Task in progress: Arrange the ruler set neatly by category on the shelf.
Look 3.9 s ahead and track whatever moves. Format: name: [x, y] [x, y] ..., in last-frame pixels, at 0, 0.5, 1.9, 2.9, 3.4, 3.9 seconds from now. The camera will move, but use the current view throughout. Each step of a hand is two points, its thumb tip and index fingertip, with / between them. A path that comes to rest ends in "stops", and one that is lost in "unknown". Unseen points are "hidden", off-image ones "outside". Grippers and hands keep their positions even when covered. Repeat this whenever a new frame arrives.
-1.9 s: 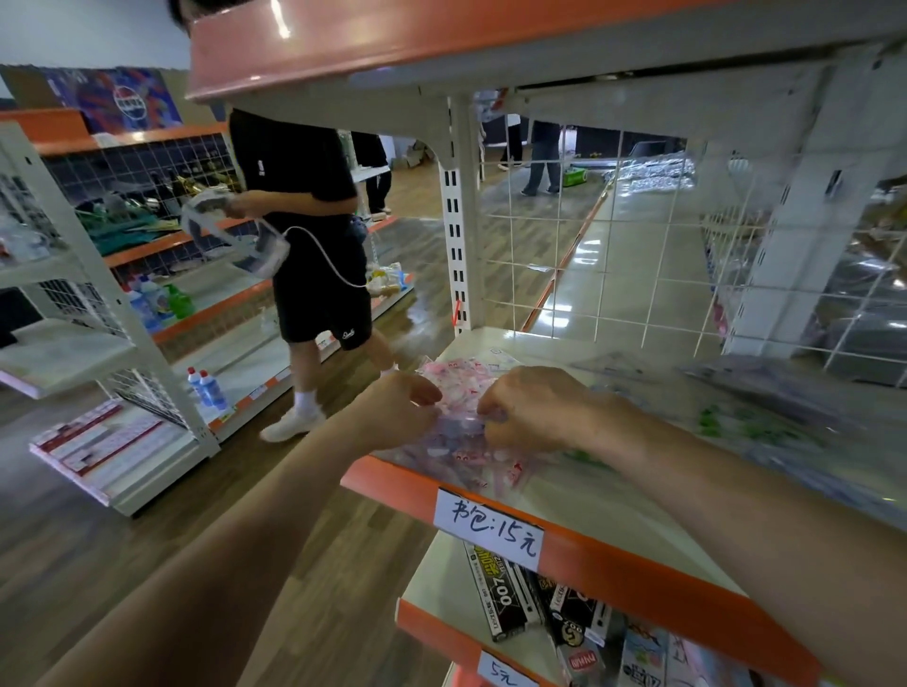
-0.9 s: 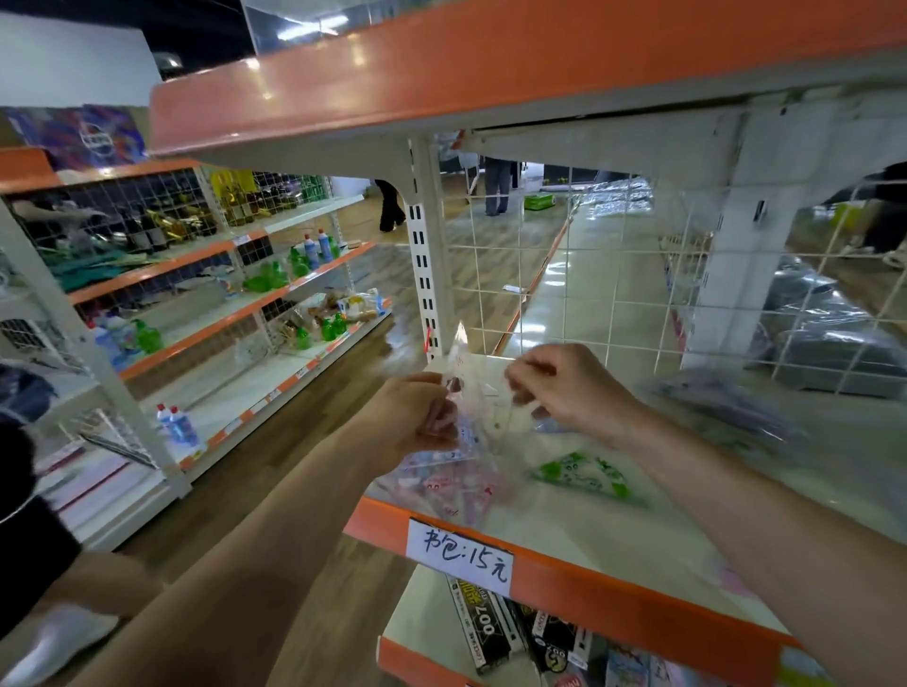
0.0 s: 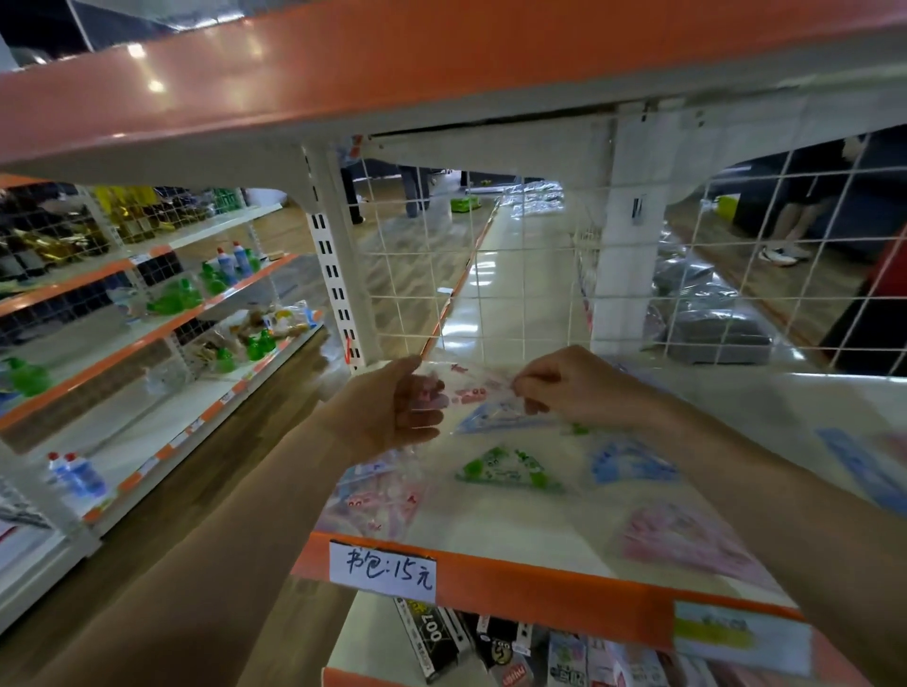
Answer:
clear set square with red print: [471, 391] [560, 400] hidden hidden hidden hidden
blue patterned set square: hidden hidden hidden [357, 468] [357, 468] [363, 402]
left hand: [430, 367]/[446, 391] [530, 397]/[528, 405] [477, 436]/[480, 428] [332, 478]/[328, 460] [301, 453]/[323, 452] [375, 422]/[379, 419]
right hand: [518, 383]/[510, 399] [585, 411]/[579, 384] [558, 464]/[552, 436] [394, 478]/[346, 436] [387, 490]/[360, 435] [350, 373]/[352, 385]

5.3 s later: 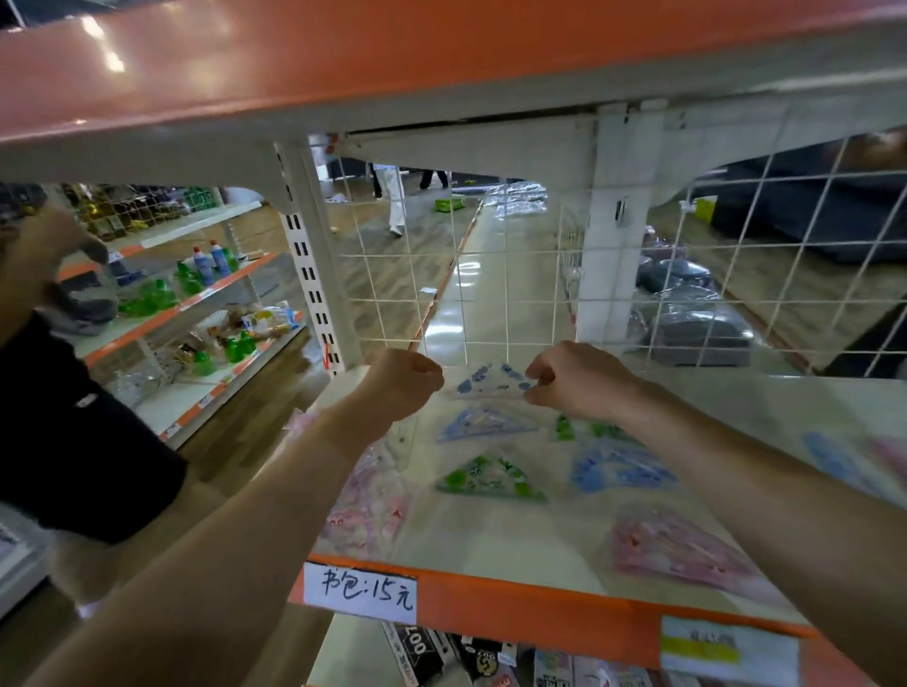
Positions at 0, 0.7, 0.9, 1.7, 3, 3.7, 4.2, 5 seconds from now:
blue patterned set square: [490, 381] [490, 412] [490, 420] stops
clear set square with red print: hidden hidden hidden [379, 439] [624, 406] hidden hidden hidden
left hand: [436, 380]/[439, 374] [344, 443]/[349, 438] [301, 472]/[316, 469] [301, 411]/[299, 422] [595, 386]/[603, 384] [584, 431]/[593, 418] [416, 433]/[421, 419] [311, 496]/[286, 483]
right hand: [520, 393]/[527, 368] [415, 468]/[405, 447] [354, 545]/[358, 496] [406, 447]/[401, 436] [663, 426]/[652, 395] [752, 571]/[762, 554] [520, 478]/[529, 481] [326, 517]/[319, 482]

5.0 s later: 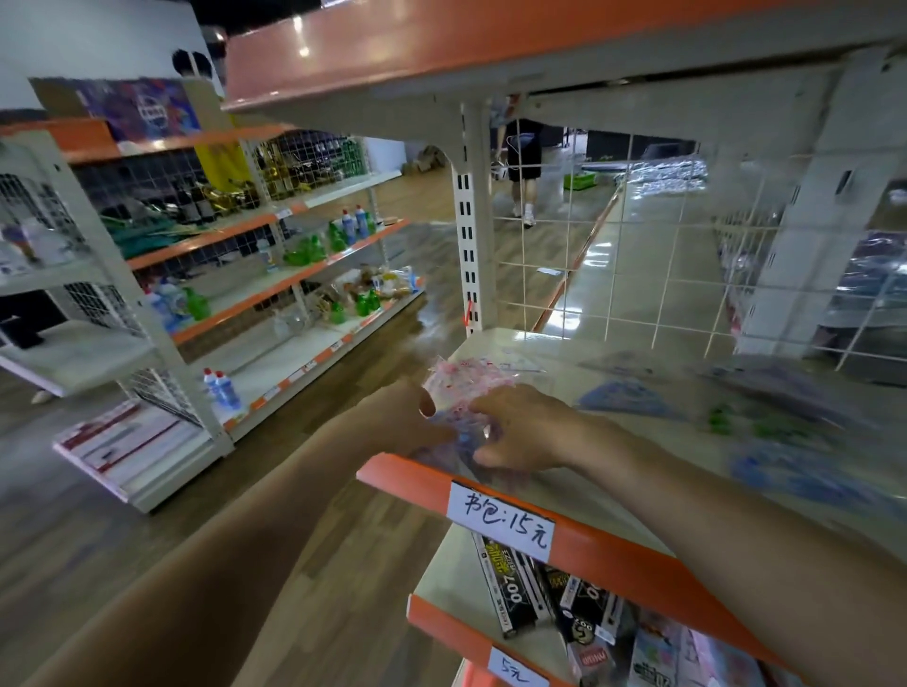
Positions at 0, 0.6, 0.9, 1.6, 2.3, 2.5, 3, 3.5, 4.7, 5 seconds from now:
pink patterned set square: hidden [475, 423] [474, 407] [527, 369] [761, 361] [828, 383] [857, 582] stops
left hand: [457, 429]/[432, 415] [480, 441]/[445, 439] [465, 418]/[452, 400] [511, 354]/[517, 361] [724, 356]/[732, 362] [788, 388]/[796, 393] [733, 406]/[735, 408] [610, 388]/[612, 385] [447, 398]/[450, 383] [446, 394]/[447, 378]
right hand: [470, 449]/[464, 419] [490, 431]/[479, 425] [490, 418]/[475, 413] [552, 369]/[542, 375] [777, 383]/[801, 320] [844, 403]/[874, 338] [896, 555]/outside [765, 483]/[749, 455] [481, 406]/[474, 368] [484, 401]/[466, 361]

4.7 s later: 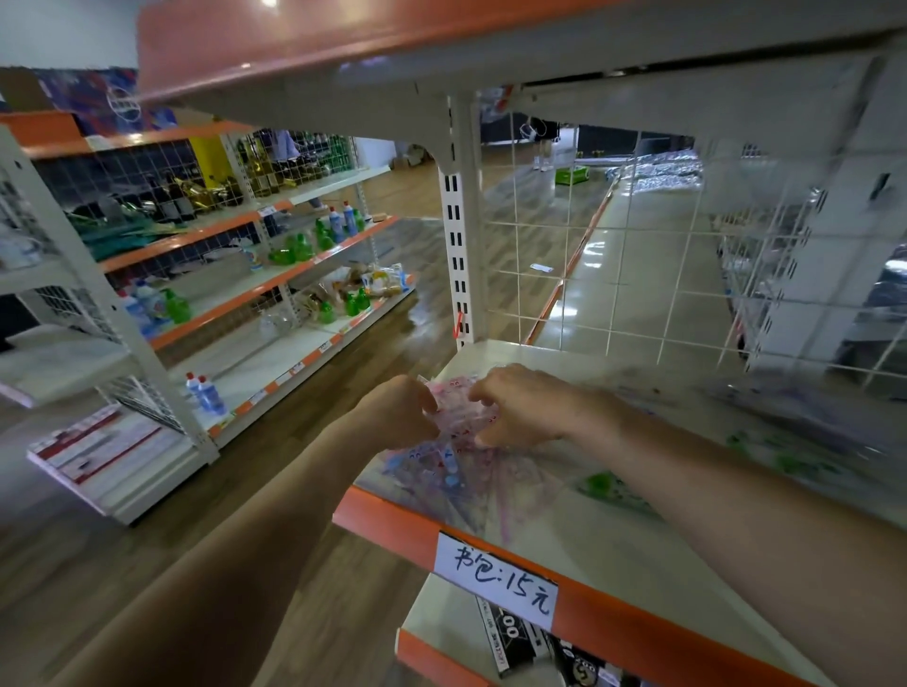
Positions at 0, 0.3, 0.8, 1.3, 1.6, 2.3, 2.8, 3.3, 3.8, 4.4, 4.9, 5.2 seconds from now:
pink patterned set square: [459, 411] [458, 412] [505, 351] [597, 360] [666, 394] [648, 561] [641, 573] stops
clear purple-tinted set square: hidden hidden hidden hidden hidden hidden hidden hidden [489, 471] [519, 422] [596, 393] [686, 390]
left hand: [435, 425]/[438, 405] [434, 420]/[436, 402] [471, 378]/[479, 371] [562, 360]/[569, 371] [635, 386]/[632, 393] [609, 554]/[611, 532] [615, 544]/[613, 534] [495, 439]/[503, 429] [440, 462]/[433, 425] [471, 399]/[469, 391] [564, 355]/[569, 358] [643, 386]/[640, 388]
right hand: [473, 436]/[465, 391] [475, 431]/[456, 384] [516, 342]/[518, 342] [640, 348]/[640, 341] [700, 413]/[693, 374] [685, 576]/[648, 548] [684, 587]/[693, 593] [620, 502]/[587, 482] [484, 455]/[509, 429] [530, 391]/[525, 405] [627, 381]/[620, 365] [729, 377]/[723, 361]

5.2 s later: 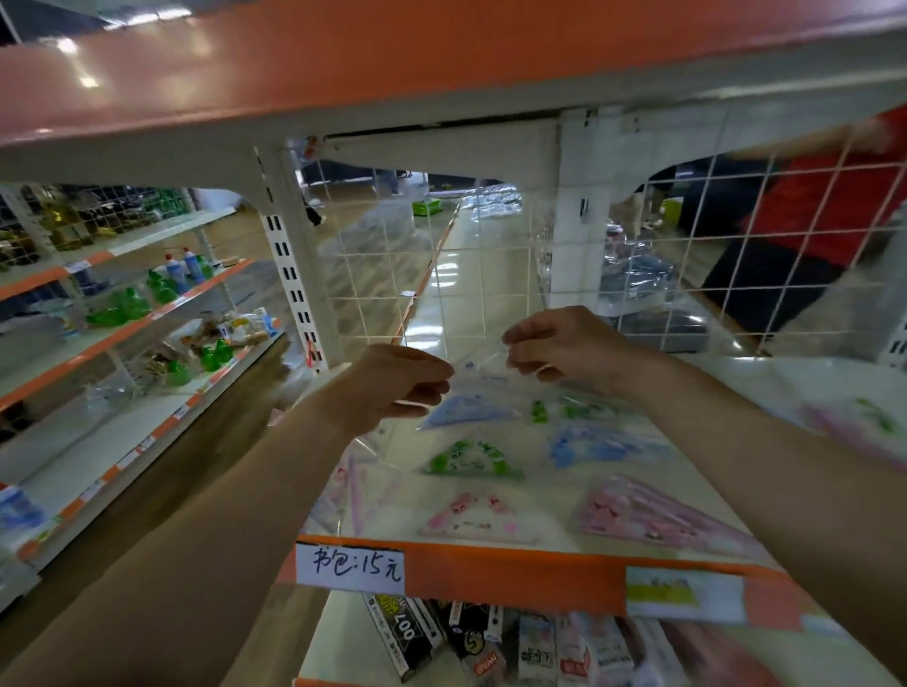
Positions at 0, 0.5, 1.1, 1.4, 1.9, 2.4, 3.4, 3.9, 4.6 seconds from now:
clear purple-tinted set square: [482, 368] [580, 356] [512, 347] [470, 350] [459, 367] [451, 377] hidden hidden hidden
pink patterned set square: hidden hidden hidden hidden hidden [350, 427] [316, 394] [343, 382] [355, 378]
pink patterned set square: hidden hidden hidden hidden hidden hidden hidden [303, 433] [291, 376]
left hand: [451, 372]/[452, 375] [531, 354]/[533, 356] [472, 349]/[478, 341] [434, 367]/[440, 356] [420, 369]/[426, 358] [363, 376]/[370, 362] [270, 392]/[277, 387] [302, 429]/[281, 445] [288, 388]/[298, 385]
right hand: [508, 352]/[502, 342] [616, 359]/[602, 328] [543, 360]/[540, 322] [499, 361]/[495, 334] [488, 367]/[492, 347] [459, 368]/[457, 354] [338, 398]/[342, 398] [370, 384]/[371, 389] [383, 381]/[383, 383]

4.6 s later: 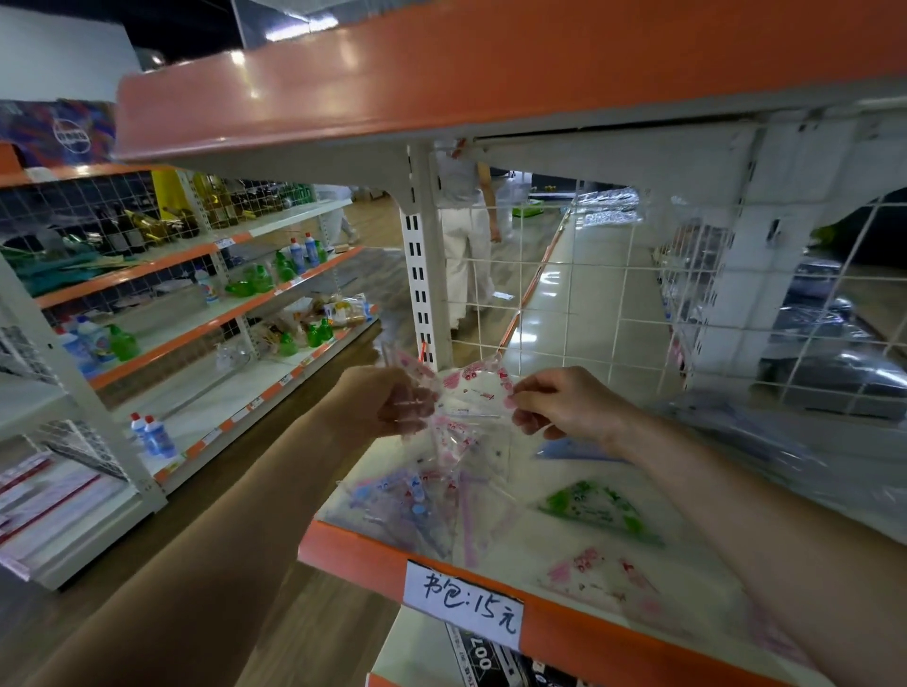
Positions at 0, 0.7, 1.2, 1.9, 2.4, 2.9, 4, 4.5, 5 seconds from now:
pink patterned set square: [478, 392] [639, 410] [645, 512] [613, 577] [613, 577] hidden hidden hidden hidden
pink patterned set square: [414, 380] [566, 396] [570, 413] [621, 436] [655, 456] [611, 565] [607, 581] stops
clear purple-tinted set square: [400, 371] [547, 405] [554, 432] [567, 428] [585, 434] [589, 430] [631, 420] [577, 391] [581, 406]
left hand: [410, 391]/[419, 390] [574, 407]/[588, 407] [574, 413]/[585, 412] [590, 432]/[600, 419] [569, 421]/[576, 419] [572, 423]/[582, 423] [599, 399]/[610, 403] [538, 379]/[544, 381] [476, 385]/[479, 381]
right hand: [508, 400]/[508, 403] [683, 433]/[675, 424] [693, 522]/[690, 532] [660, 468]/[655, 482] [702, 478]/[696, 481] [634, 555]/[631, 564] [666, 401]/[653, 369] [605, 393]/[615, 356] [588, 397]/[584, 367]

